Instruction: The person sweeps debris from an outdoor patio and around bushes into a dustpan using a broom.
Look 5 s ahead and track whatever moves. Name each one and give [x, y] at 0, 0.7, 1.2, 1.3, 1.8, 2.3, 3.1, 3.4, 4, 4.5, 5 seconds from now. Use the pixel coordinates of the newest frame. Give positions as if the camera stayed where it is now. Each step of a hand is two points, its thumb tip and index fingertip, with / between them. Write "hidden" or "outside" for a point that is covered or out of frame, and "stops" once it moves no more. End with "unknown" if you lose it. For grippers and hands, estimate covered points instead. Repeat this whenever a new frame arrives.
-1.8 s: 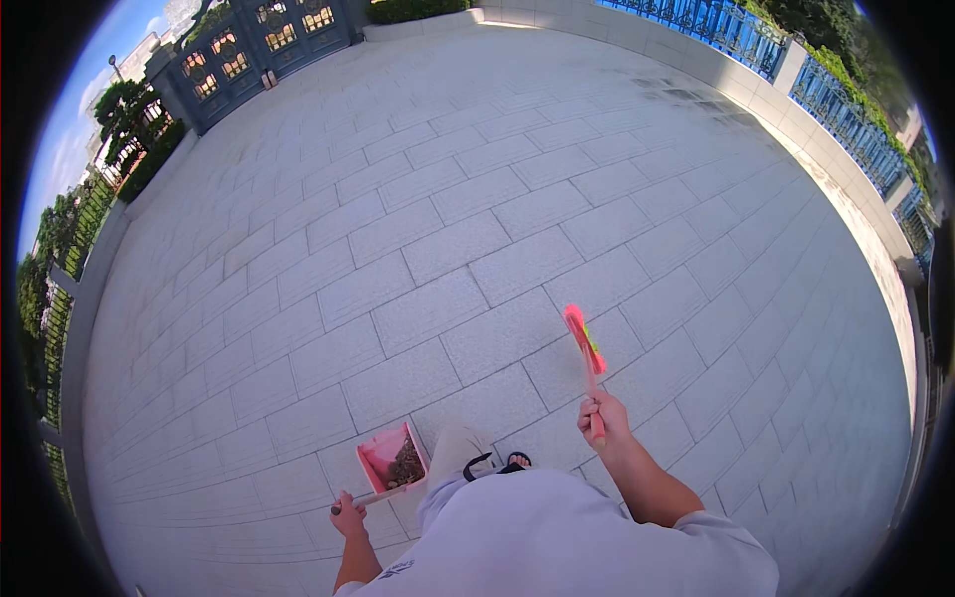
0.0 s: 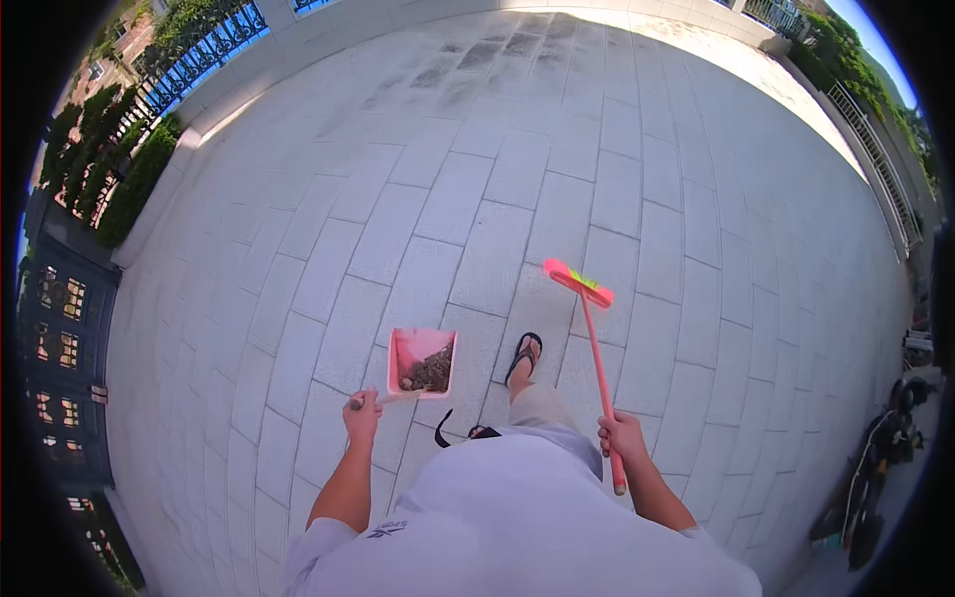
pink broom with green-striped bristles: [592, 336] [544, 153] [518, 173] [517, 179] [517, 212] [545, 192] [569, 141] [548, 150] [496, 132] [427, 79] [336, 60]
pink long-handled dustpan: [421, 366] [472, 181] [465, 174] [464, 176] [470, 206] [469, 210] [413, 187] [412, 209] [378, 159] [320, 121] [285, 103]
left hand: [368, 386]/[372, 394] [452, 192]/[446, 200] [469, 190]/[461, 198] [469, 195]/[461, 202] [484, 232]/[477, 235] [458, 221]/[453, 227] [392, 193]/[393, 204] [395, 217]/[398, 225] [345, 173]/[352, 179] [311, 131]/[314, 138] [275, 109]/[278, 114]
right hand: [599, 421]/[599, 425] [560, 192]/[558, 202] [530, 208]/[533, 214] [529, 217]/[532, 222] [552, 258]/[556, 261] [586, 226]/[585, 238] [567, 155]/[568, 156] [531, 155]/[533, 156] [495, 123]/[495, 121] [413, 71]/[413, 69] [356, 64]/[357, 65]

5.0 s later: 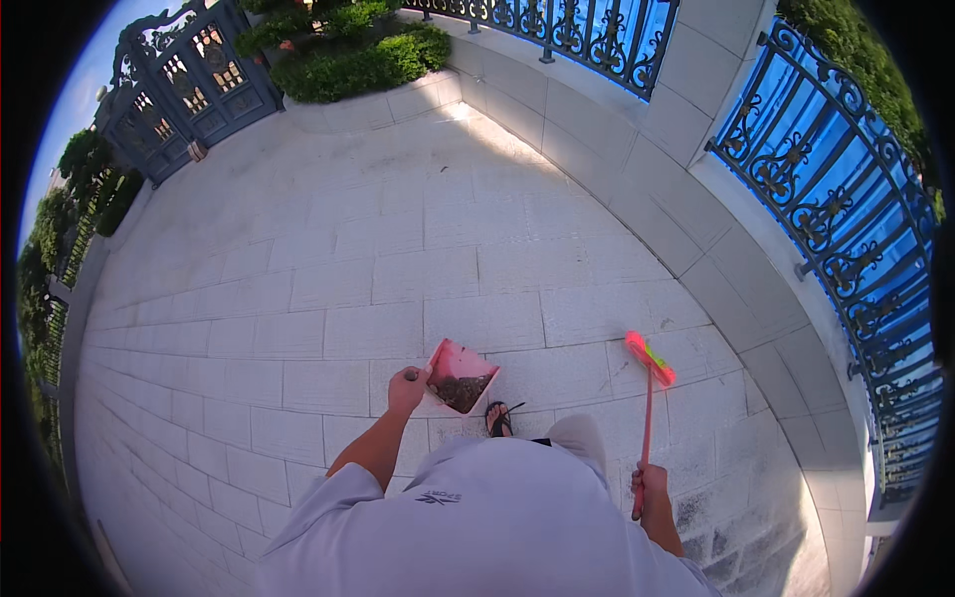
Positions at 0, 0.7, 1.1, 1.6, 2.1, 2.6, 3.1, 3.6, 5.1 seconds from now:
pink broom with green-striped bristles: [649, 396] [635, 245] [616, 257] [578, 188] [517, 162] [419, 114] [356, 138] [301, 142] [250, 112]
pink long-handled dustpan: [460, 379] [571, 238] [581, 230] [530, 207] [416, 196] [360, 190] [324, 195] [275, 193] [216, 192]
left hand: [425, 370]/[420, 380] [548, 242]/[541, 248] [586, 239]/[577, 244] [519, 209]/[514, 218] [404, 207]/[403, 217] [345, 201]/[350, 209] [297, 210]/[303, 213] [255, 206]/[260, 210] [198, 194]/[202, 198]
right hand: [635, 465]/[633, 469] [642, 287]/[639, 295] [641, 295]/[643, 298] [621, 232]/[623, 234] [558, 201]/[559, 207] [454, 128]/[459, 133] [398, 136]/[405, 137] [337, 132]/[342, 133] [255, 124]/[257, 123]

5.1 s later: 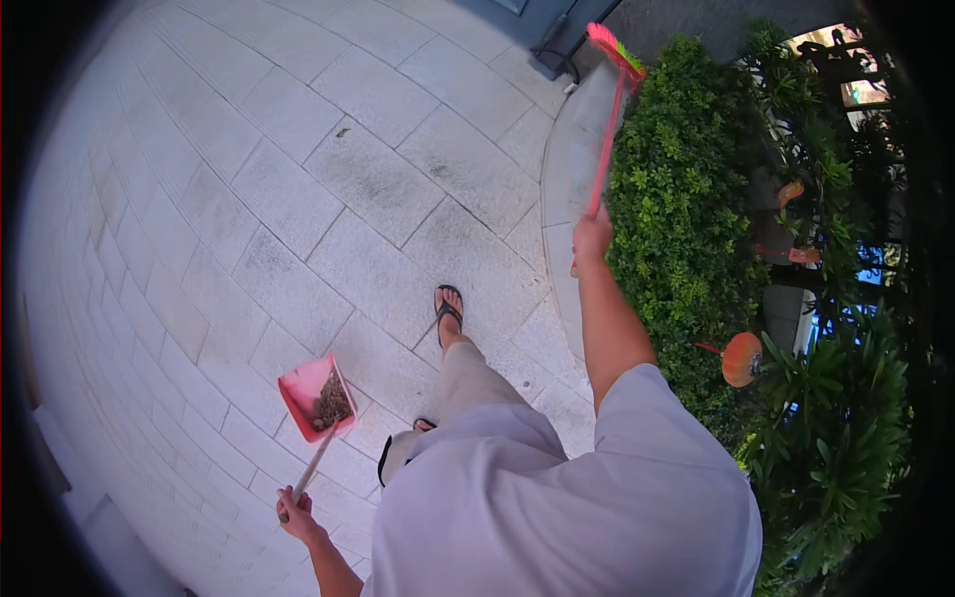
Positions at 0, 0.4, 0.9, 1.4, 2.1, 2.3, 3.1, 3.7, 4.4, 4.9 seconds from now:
pink broom with green-striped bristles: [612, 122] [622, 128] [610, 285] [626, 174] [616, 159] [612, 210] [571, 284] [620, 159] [610, 298] [614, 449]
pink long-handled dustpan: [318, 400] [335, 332] [341, 366] [309, 401] [346, 397] [347, 411] [325, 448] [358, 393] [411, 413] [392, 493]
left hand: [276, 491]/[287, 489] [263, 442]/[274, 439] [270, 429]/[279, 428] [272, 467]/[279, 472] [306, 491]/[311, 490] [306, 476]/[311, 475] [308, 486]/[310, 485] [310, 477]/[315, 477] [333, 489]/[337, 484] [331, 530]/[333, 526]
right hand: [586, 214]/[592, 206] [606, 225]/[616, 214] [574, 428]/[588, 414] [587, 295]/[595, 287] [588, 254]/[594, 244] [591, 327]/[598, 317] [548, 413]/[551, 399] [583, 243]/[591, 234] [582, 389]/[594, 374] [589, 510]/[596, 499]

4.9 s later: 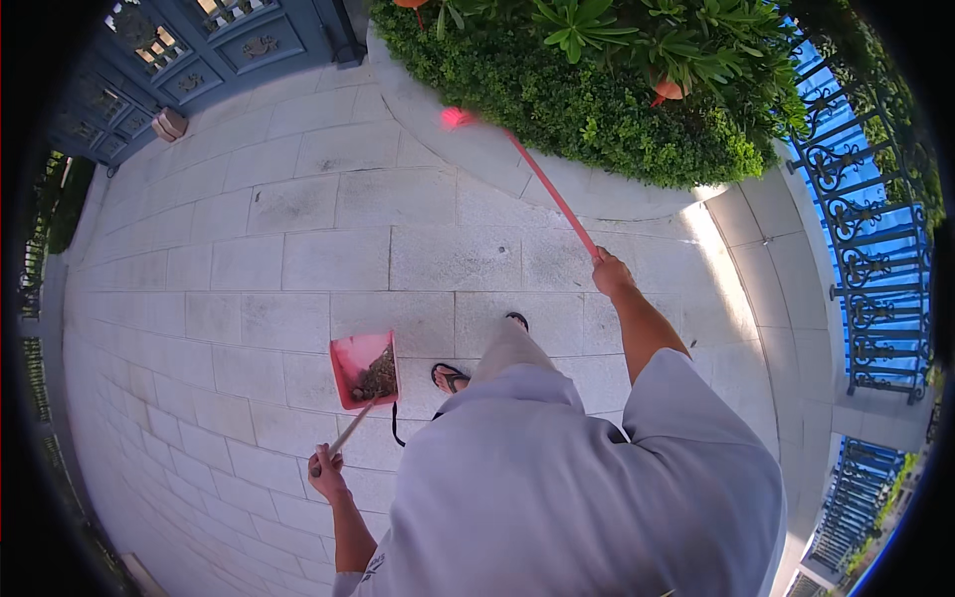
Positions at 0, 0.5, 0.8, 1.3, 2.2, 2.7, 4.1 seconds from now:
pink broom with green-striped bristles: [534, 167] [665, 224] [723, 255] [758, 298] [769, 258] [708, 299] [717, 253]
pink long-handled dustpan: [366, 372] [443, 419] [494, 408] [582, 399] [649, 378] [661, 377] [629, 348]
left hand: [315, 443]/[326, 445] [391, 478]/[395, 482] [435, 477]/[441, 479] [532, 481]/[530, 478] [630, 449]/[624, 452] [646, 457]/[637, 459] [625, 448]/[615, 450]
right hand: [596, 259]/[599, 248] [714, 309]/[713, 298] [755, 336]/[754, 327] [776, 385]/[775, 378] [795, 343]/[792, 337] [776, 363]/[773, 356] [776, 289]/[774, 289]

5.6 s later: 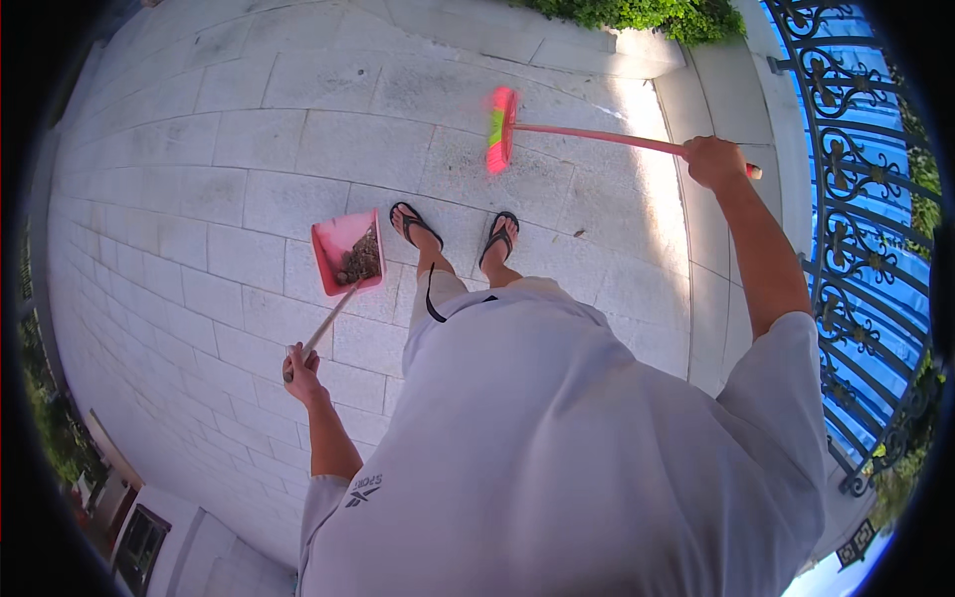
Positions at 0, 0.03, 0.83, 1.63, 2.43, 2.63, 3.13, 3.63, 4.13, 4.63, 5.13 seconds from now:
pink broom with green-striped bristles: [575, 133] [586, 130] [642, 270] [638, 119] [549, 110] [472, 97] [568, 112] [599, 133] [697, 133] [664, 128] [658, 124]
pink long-handled dustpan: [348, 254] [348, 254] [367, 256] [363, 252] [350, 251] [355, 246] [359, 222] [388, 209] [416, 182] [436, 177] [459, 175]
left hand: [288, 346]/[297, 347] [288, 345]/[296, 346] [294, 331]/[302, 333] [297, 339]/[306, 341] [292, 341]/[302, 341] [287, 329]/[297, 330] [286, 317]/[297, 318] [292, 280]/[299, 289] [303, 263]/[310, 270] [329, 255]/[334, 259] [347, 235]/[349, 236]
right hand: [688, 161]/[690, 160] [699, 156]/[701, 155] [738, 265]/[737, 263] [762, 126]/[761, 120] [687, 175]/[698, 183] [573, 149]/[585, 150] [695, 195]/[703, 206] [677, 251]/[679, 265] [663, 160]/[659, 167] [632, 191]/[629, 200] [623, 185]/[620, 195]

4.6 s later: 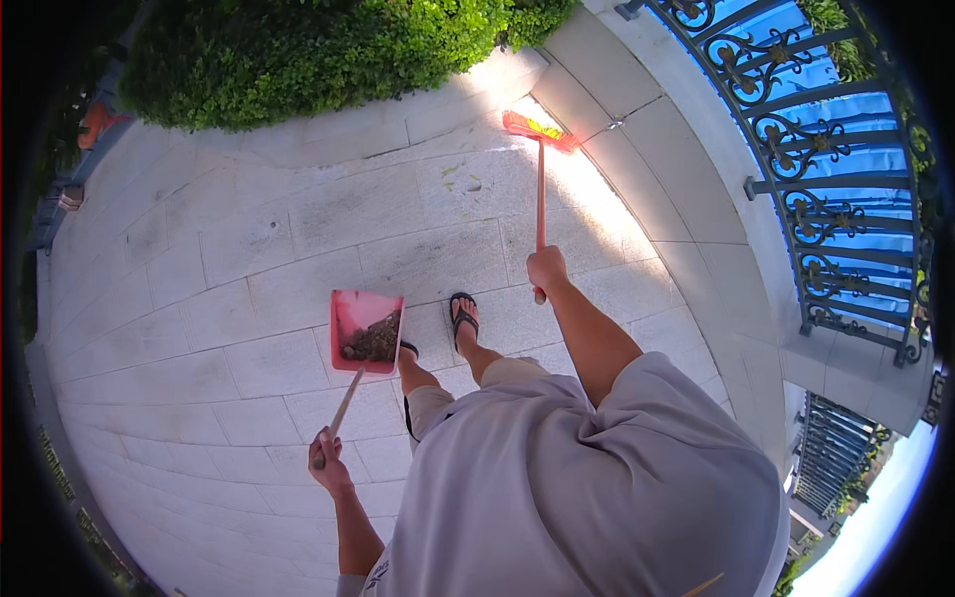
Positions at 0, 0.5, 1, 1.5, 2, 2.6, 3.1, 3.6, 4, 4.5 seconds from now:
pink broom with green-striped bristles: [540, 176] [530, 179] [520, 194] [551, 218] [508, 277] [483, 311] [470, 352] [505, 239] [475, 106] [367, 79]
pink long-handled dustpan: [366, 333] [381, 326] [369, 326] [362, 349] [349, 352] [326, 359] [327, 369] [348, 344] [327, 292] [322, 221]
left hand: [320, 433]/[326, 430] [324, 416]/[326, 413] [311, 418]/[314, 413] [302, 435]/[304, 429] [290, 425]/[292, 420] [276, 426]/[278, 422] [279, 433]/[283, 431] [315, 434]/[320, 436] [277, 378]/[285, 387] [250, 289]/[260, 303]
right hand: [533, 258]/[536, 264] [521, 260]/[522, 269] [555, 293]/[558, 294] [580, 335]/[582, 334] [544, 396]/[538, 401] [513, 409]/[505, 409] [548, 456]/[545, 457] [595, 277]/[593, 285] [587, 125]/[591, 140] [468, 66]/[469, 69]

